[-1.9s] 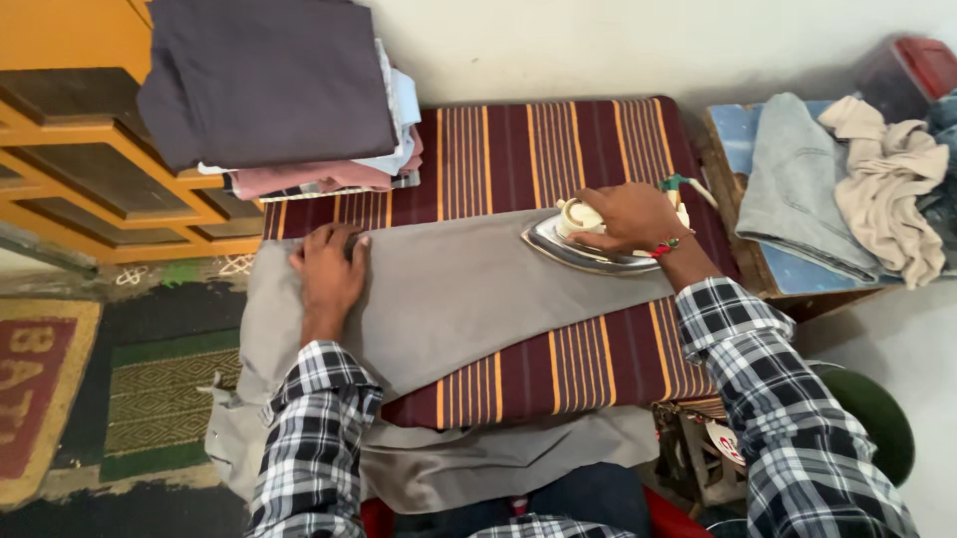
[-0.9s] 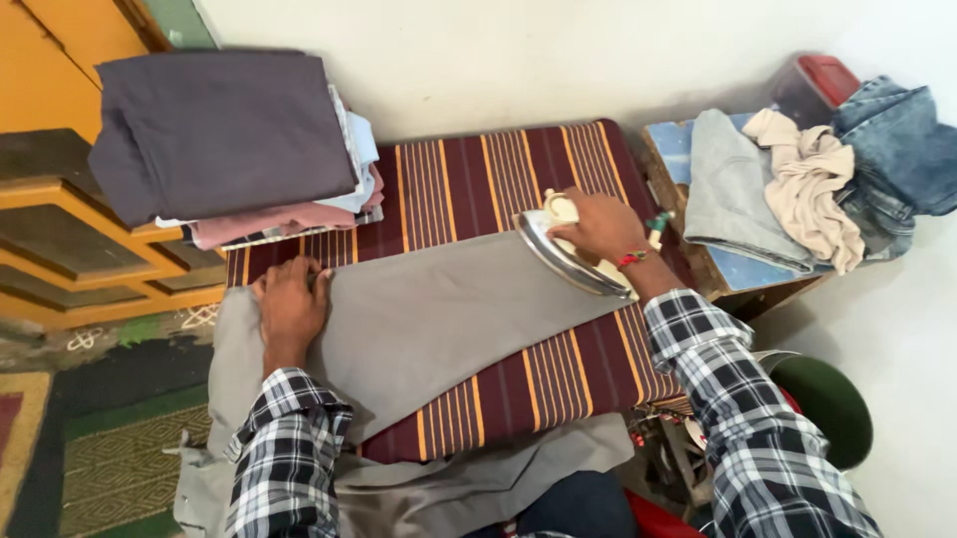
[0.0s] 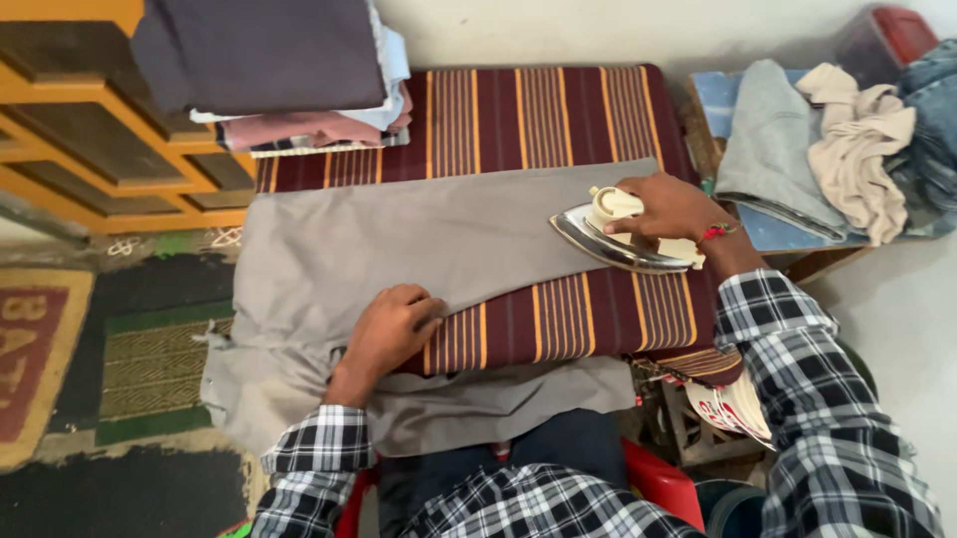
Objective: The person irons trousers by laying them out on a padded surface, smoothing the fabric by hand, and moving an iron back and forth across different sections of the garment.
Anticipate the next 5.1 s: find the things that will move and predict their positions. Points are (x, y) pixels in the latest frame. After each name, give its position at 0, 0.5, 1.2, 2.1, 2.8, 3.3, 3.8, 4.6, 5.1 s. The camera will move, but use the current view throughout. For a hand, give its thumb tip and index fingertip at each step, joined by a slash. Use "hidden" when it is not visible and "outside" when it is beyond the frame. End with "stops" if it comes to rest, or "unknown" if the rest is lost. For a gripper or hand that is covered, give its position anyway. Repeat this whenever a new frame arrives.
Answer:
cream and chrome clothes iron: (625, 236) (534, 262) (424, 309) (395, 227) (449, 254) (458, 229) (505, 260) (445, 213) (579, 195)
left hand: (439, 322)/(440, 307) (364, 360)/(373, 348) (344, 372)/(339, 363) (344, 370)/(332, 367) (347, 366)/(330, 369) (345, 360)/(332, 366) (346, 357)/(334, 364) (345, 357)/(334, 362) (354, 357)/(340, 363)
right hand: (607, 232)/(619, 203) (510, 260)/(525, 229) (394, 319)/(411, 281) (357, 222)/(385, 191) (419, 261)/(433, 225) (423, 218)/(449, 187) (487, 267)/(494, 235) (414, 205)/(439, 177) (551, 171)/(580, 158)

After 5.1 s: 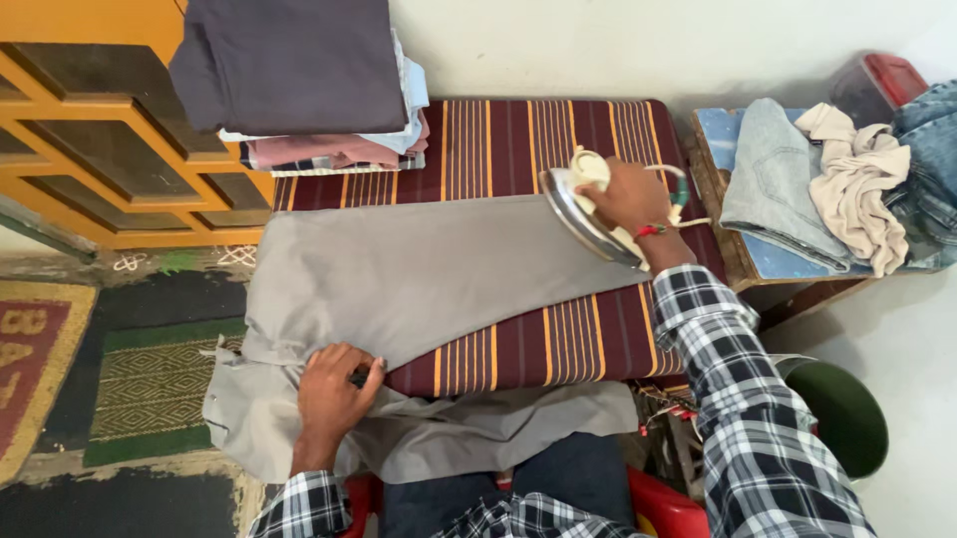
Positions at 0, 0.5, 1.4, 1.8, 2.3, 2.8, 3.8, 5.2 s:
cream and chrome clothes iron: (601, 214) (636, 245) (505, 305) (435, 328) (451, 246) (568, 225) (637, 275) (511, 298)
right hand: (575, 190)/(603, 179) (622, 239)/(629, 216) (481, 312)/(497, 279) (408, 344)/(429, 304) (416, 230)/(443, 206) (538, 196)/(575, 187) (631, 276)/(648, 257) (497, 280)/(517, 275)

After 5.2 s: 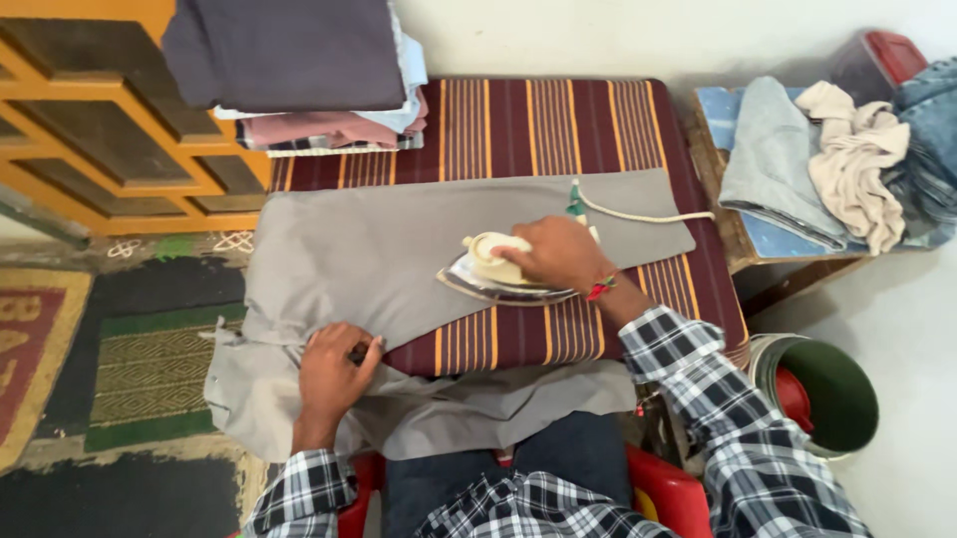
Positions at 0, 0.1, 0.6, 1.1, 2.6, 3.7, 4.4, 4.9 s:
cream and chrome clothes iron: (511, 271) (545, 256) (660, 228) (644, 206) (658, 230) (441, 212) (586, 193) (585, 228)
left hand: (380, 341)/(368, 348) (381, 339)/(369, 347) (387, 335)/(374, 341) (384, 337)/(372, 344) (383, 339)/(371, 347) (373, 349)/(362, 356) (376, 342)/(364, 349) (324, 196)/(316, 178)
right hand: (498, 252)/(517, 248) (535, 236)/(551, 232) (661, 185)/(677, 207) (643, 155)/(654, 177) (642, 194)/(657, 195) (398, 179)/(422, 175) (567, 150)/(586, 155) (569, 214)/(578, 201)

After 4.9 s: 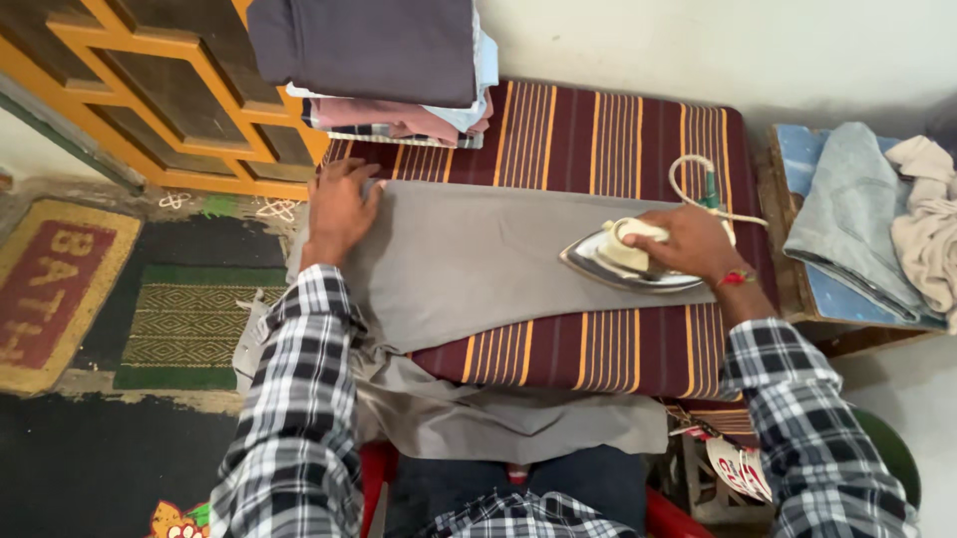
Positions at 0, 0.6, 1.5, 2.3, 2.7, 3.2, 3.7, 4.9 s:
cream and chrome clothes iron: (639, 257) (482, 223) (519, 292) (620, 280) (664, 283) (571, 287) (514, 283) (544, 297)
left hand: (379, 186)/(374, 167) (353, 185)/(350, 182) (356, 182)/(354, 179) (362, 182)/(359, 179) (363, 180)/(360, 176) (362, 180)/(359, 176) (413, 230)/(414, 204) (390, 223)/(394, 201)
right hand: (624, 241)/(635, 228) (451, 190)/(472, 187) (502, 293)/(510, 269) (614, 258)/(626, 252) (662, 264)/(669, 255) (553, 265)/(569, 257) (491, 258)/(511, 251) (533, 299)/(549, 276)

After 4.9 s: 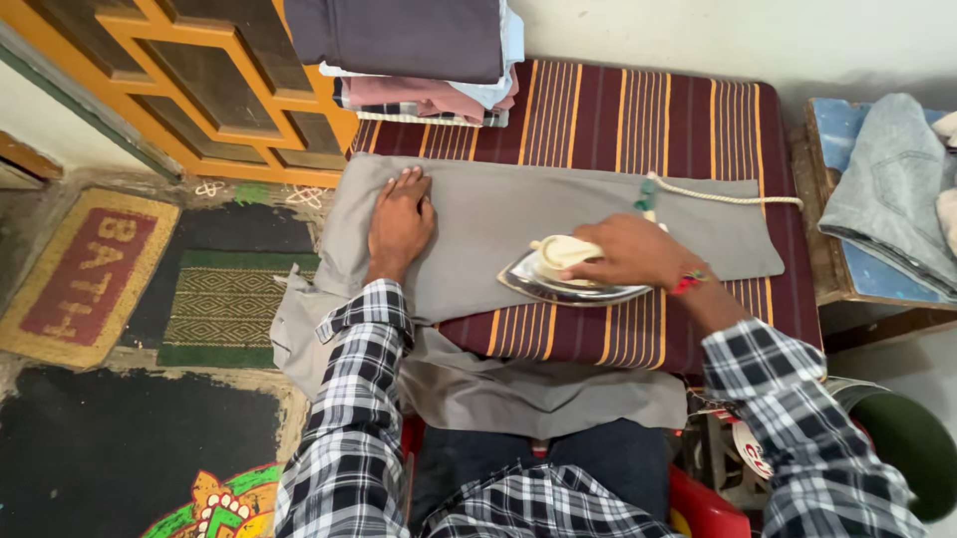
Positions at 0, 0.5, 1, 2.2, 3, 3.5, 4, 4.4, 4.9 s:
cream and chrome clothes iron: (577, 272) (569, 255) (560, 208) (703, 215) (779, 255) (746, 285) (597, 292) (525, 281) (519, 232)
left hand: (423, 200)/(427, 178) (425, 203)/(432, 185) (427, 203)/(432, 187) (594, 241)/(592, 204) (599, 241)/(599, 203) (508, 304)/(521, 291) (443, 324)/(451, 311) (443, 328)/(437, 323) (447, 321)/(434, 320)
right hand: (567, 273)/(582, 251) (546, 235)/(570, 225) (531, 175)/(568, 170) (690, 181)/(721, 182) (774, 223)/(795, 233) (734, 285)/(746, 259) (585, 297)/(592, 268) (505, 280)/(527, 254) (491, 221)/(518, 207)

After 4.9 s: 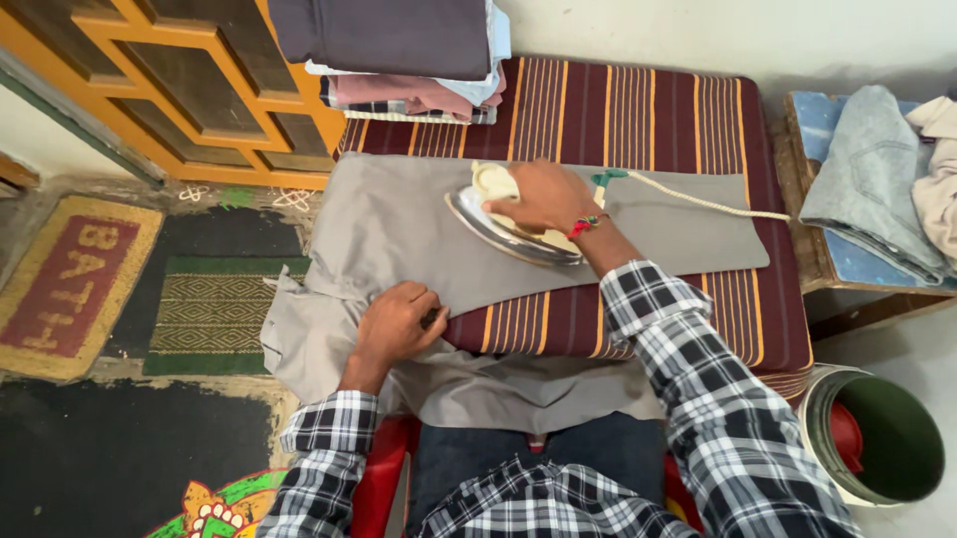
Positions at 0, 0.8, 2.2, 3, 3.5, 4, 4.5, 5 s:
cream and chrome clothes iron: (514, 220) (678, 258) (555, 201) (678, 205) (672, 213) (567, 211) (510, 204) (602, 257)
left hand: (445, 310)/(432, 309) (546, 293)/(542, 292) (514, 307)/(511, 299) (586, 254)/(575, 215) (468, 212)/(452, 175) (428, 219)/(414, 180) (415, 211)/(405, 178) (418, 209)/(407, 173)
right hand: (487, 209)/(513, 196) (671, 233)/(686, 230) (528, 165)/(554, 173) (675, 158)/(692, 181) (666, 165)/(684, 183) (543, 173)/(564, 183) (481, 163)/(511, 179) (583, 231)/(596, 229)

